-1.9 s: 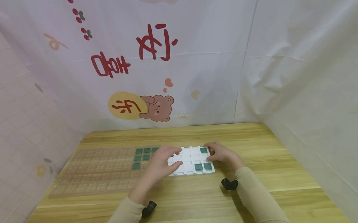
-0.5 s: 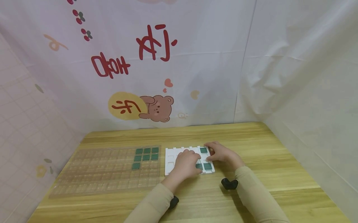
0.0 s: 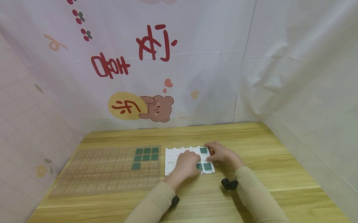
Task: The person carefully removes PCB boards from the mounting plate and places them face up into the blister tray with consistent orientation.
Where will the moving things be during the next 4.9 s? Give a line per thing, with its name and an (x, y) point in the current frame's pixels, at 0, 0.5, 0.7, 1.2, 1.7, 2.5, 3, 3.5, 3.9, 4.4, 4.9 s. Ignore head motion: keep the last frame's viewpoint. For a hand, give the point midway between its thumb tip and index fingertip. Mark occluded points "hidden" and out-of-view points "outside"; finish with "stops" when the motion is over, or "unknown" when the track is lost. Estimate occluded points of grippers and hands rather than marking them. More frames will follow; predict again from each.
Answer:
small green square PCB: (199, 167) (200, 166) (200, 166) (200, 166) (200, 166) (200, 166) (200, 165) (200, 159) (198, 157) (190, 155) (177, 153)
left hand: (200, 169) (199, 169) (198, 170) (198, 170) (198, 169) (198, 169) (200, 167) (202, 161) (199, 159) (191, 157) (179, 154)

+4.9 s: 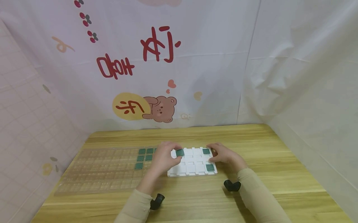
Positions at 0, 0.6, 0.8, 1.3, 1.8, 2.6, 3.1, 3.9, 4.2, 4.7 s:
small green square PCB: (180, 153) (165, 153) (160, 154) (151, 156) (148, 157) (147, 163) stops
left hand: (182, 154) (166, 154) (162, 155) (153, 156) (150, 159) (148, 164) (147, 165) (148, 166) (149, 165) (148, 159)

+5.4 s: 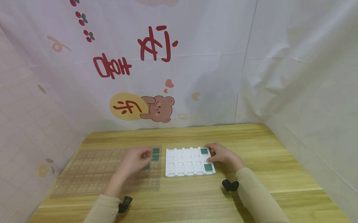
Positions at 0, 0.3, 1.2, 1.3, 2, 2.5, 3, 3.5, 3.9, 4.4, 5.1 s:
left hand: (152, 157) (159, 154) (178, 147) (181, 146) (196, 149) (203, 150) (206, 151) stops

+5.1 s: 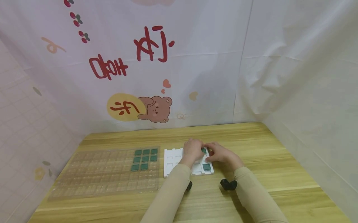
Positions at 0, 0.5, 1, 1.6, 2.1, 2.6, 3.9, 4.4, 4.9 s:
small green square PCB: (204, 151) (204, 150) (203, 150) (203, 147) (207, 145) (207, 146) (191, 151) (184, 152) (178, 153)
left hand: (204, 153) (204, 153) (204, 152) (206, 148) (209, 146) (209, 147) (193, 152) (187, 153) (180, 155)

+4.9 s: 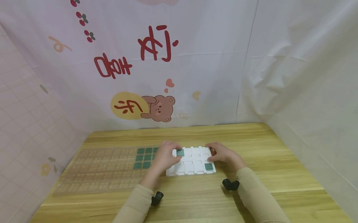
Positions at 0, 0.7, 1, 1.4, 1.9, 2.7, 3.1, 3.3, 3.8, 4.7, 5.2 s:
small green square PCB: (180, 152) (169, 155) (163, 156) (157, 159) (156, 161) (155, 164) stops
left hand: (182, 154) (170, 156) (163, 158) (158, 160) (156, 163) (155, 166) (155, 165) (156, 163) (157, 160) (170, 157) (183, 157)

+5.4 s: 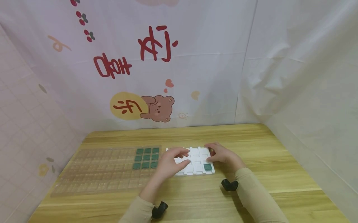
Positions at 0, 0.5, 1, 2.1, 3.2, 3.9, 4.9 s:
small green square PCB: (208, 167) (208, 167) (208, 167) (208, 166) (208, 165) (210, 159) (198, 150)
left hand: (190, 158) (203, 162) (209, 164) (208, 168) (207, 168) (210, 162) (200, 152)

